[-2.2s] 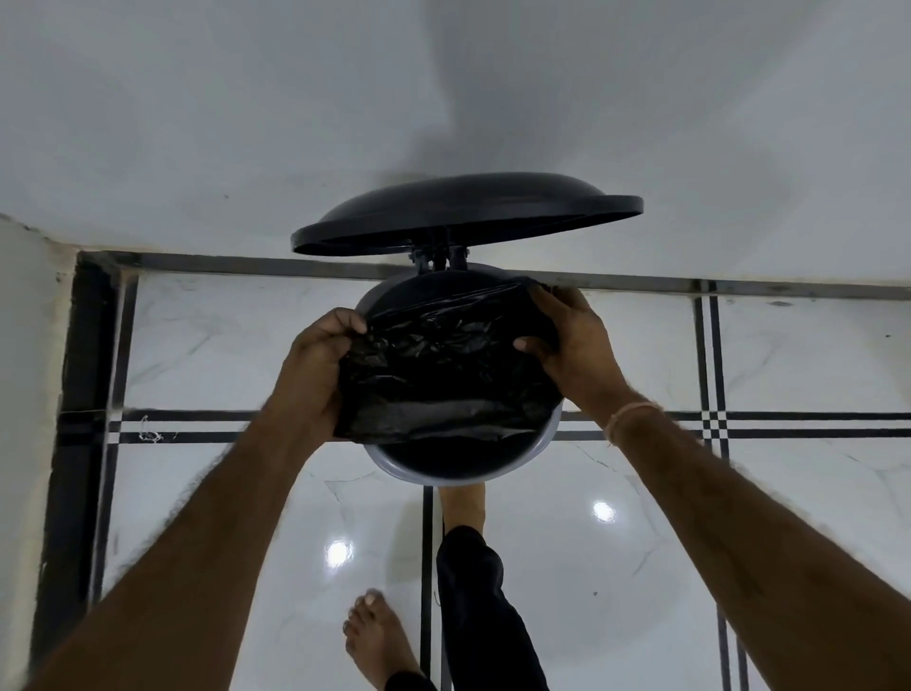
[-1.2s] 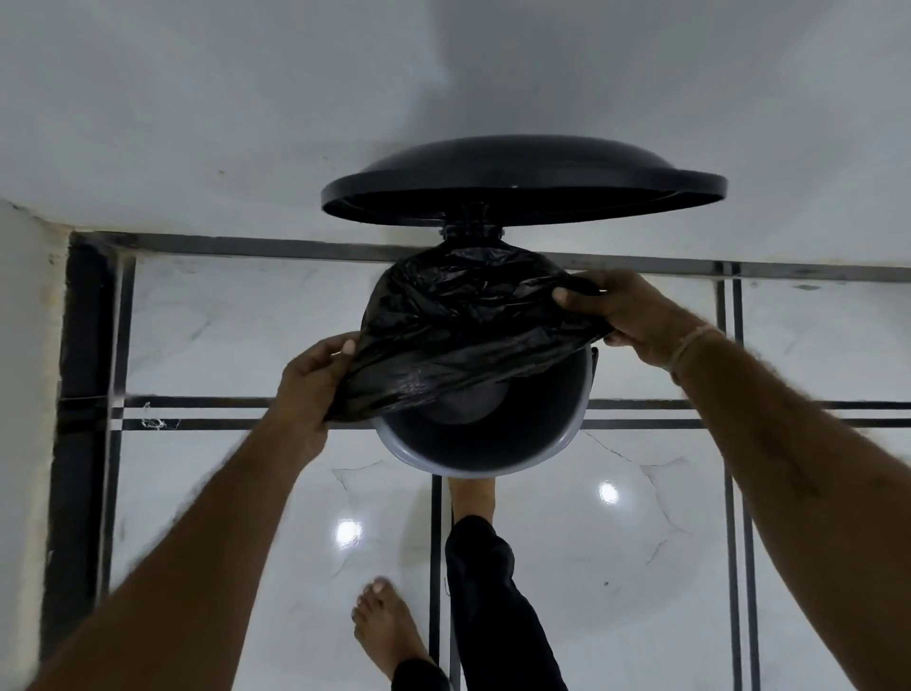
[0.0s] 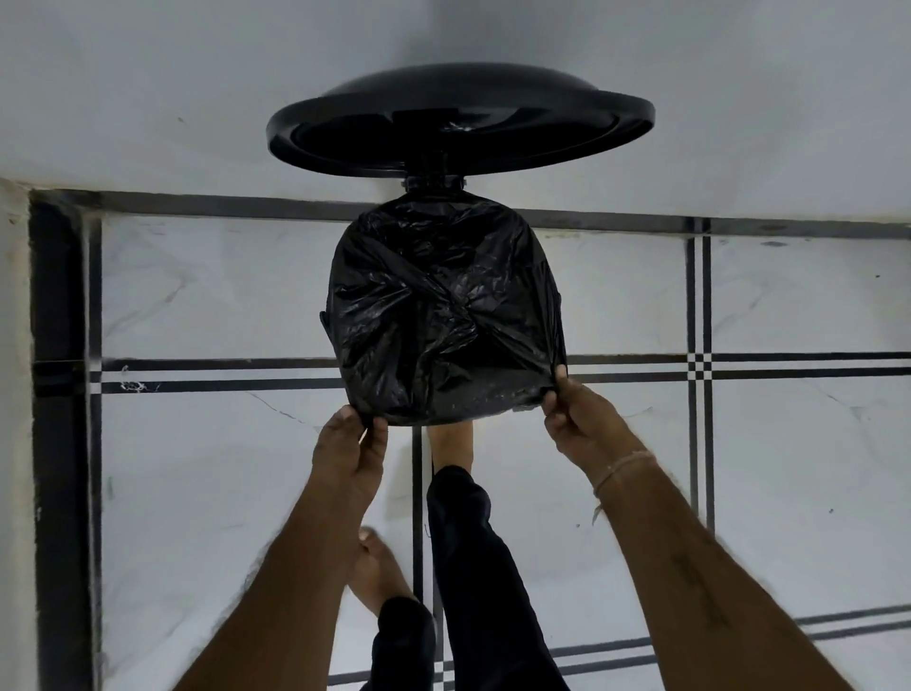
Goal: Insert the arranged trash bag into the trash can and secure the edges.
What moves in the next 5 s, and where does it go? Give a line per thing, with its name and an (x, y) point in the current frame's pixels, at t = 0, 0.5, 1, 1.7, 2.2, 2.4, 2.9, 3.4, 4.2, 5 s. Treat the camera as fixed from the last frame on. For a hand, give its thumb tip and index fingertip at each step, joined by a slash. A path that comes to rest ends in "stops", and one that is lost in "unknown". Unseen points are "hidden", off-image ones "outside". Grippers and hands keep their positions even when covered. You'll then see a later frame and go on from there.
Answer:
left hand: (362, 406)/(366, 404) (337, 334)/(342, 352) (324, 285)/(335, 296) (321, 279)/(334, 299) (323, 282)/(334, 299) (323, 279)/(332, 294) (349, 230)/(350, 248) (344, 228)/(356, 246) (329, 226)/(359, 256) (376, 202)/(379, 223)
right hand: (553, 367)/(549, 379) (557, 306)/(552, 332) (518, 221)/(516, 251) (409, 308)/(426, 290) (411, 313)/(420, 300) (442, 299)/(444, 271) (524, 213)/(522, 238) (532, 261)/(521, 252) (541, 219)/(519, 257) (483, 190)/(485, 218)

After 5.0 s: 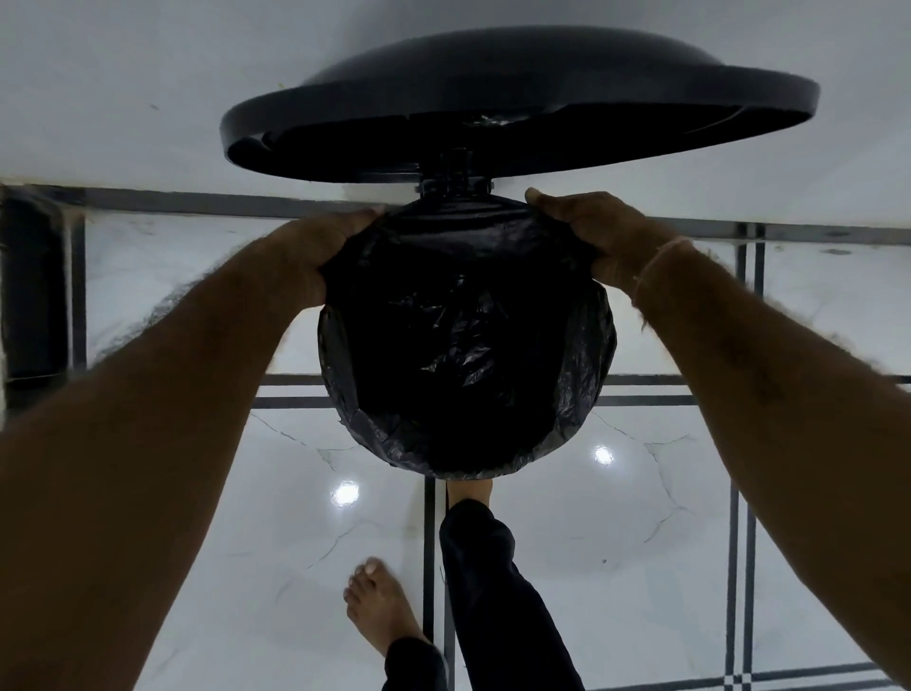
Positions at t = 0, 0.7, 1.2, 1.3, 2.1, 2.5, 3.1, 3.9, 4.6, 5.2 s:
left hand: (390, 210)/(394, 235) (362, 217)/(381, 254) (340, 248)/(363, 276) (331, 263)/(363, 283) (321, 305)/(349, 329) (340, 318)/(352, 335) (330, 355)/(343, 341) (320, 369)/(351, 367) (363, 435)/(376, 411) (386, 432)/(392, 426)
right hand: (519, 196)/(519, 227) (564, 221)/(547, 243) (584, 234)/(558, 260) (586, 245)/(563, 266) (589, 266)/(576, 296) (584, 263)/(556, 290) (605, 299)/(597, 313) (606, 339)/(568, 344) (594, 393)/(569, 380) (566, 397)/(561, 397)

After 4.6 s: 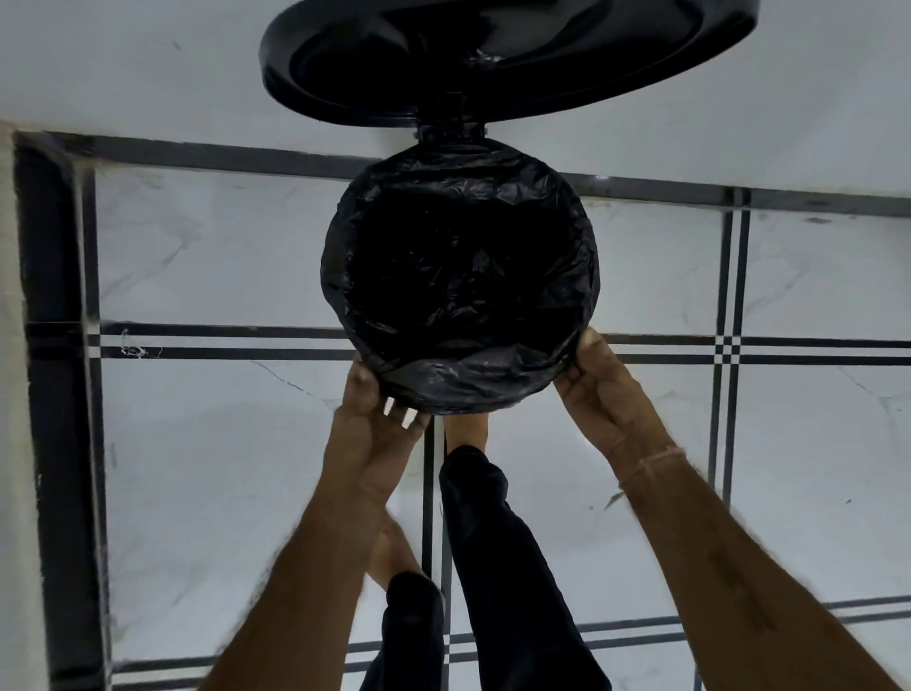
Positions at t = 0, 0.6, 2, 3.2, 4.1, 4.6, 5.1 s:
left hand: (373, 365)/(383, 347) (392, 369)/(397, 363) (366, 355)/(394, 344) (382, 350)/(400, 339) (359, 314)/(375, 313) (339, 303)/(367, 308) (346, 318)/(356, 311)
right hand: (584, 331)/(562, 320) (559, 338)/(554, 337) (429, 316)/(439, 306) (568, 347)/(543, 347) (580, 306)/(559, 307) (597, 280)/(570, 294) (591, 301)/(575, 294)

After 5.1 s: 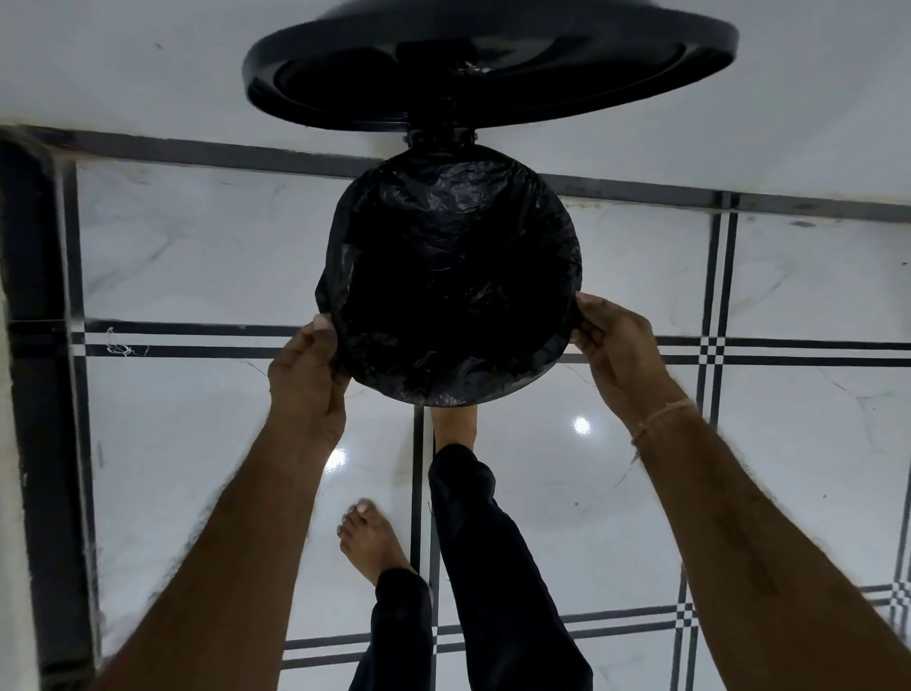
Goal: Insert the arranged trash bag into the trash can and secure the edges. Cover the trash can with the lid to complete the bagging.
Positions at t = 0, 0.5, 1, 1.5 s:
left hand: (335, 324)/(344, 316) (335, 326)/(355, 317) (330, 313)/(339, 320) (149, 63)/(210, 92)
right hand: (578, 308)/(562, 301) (569, 312)/(543, 304) (577, 287)/(549, 299) (778, 7)/(719, 7)

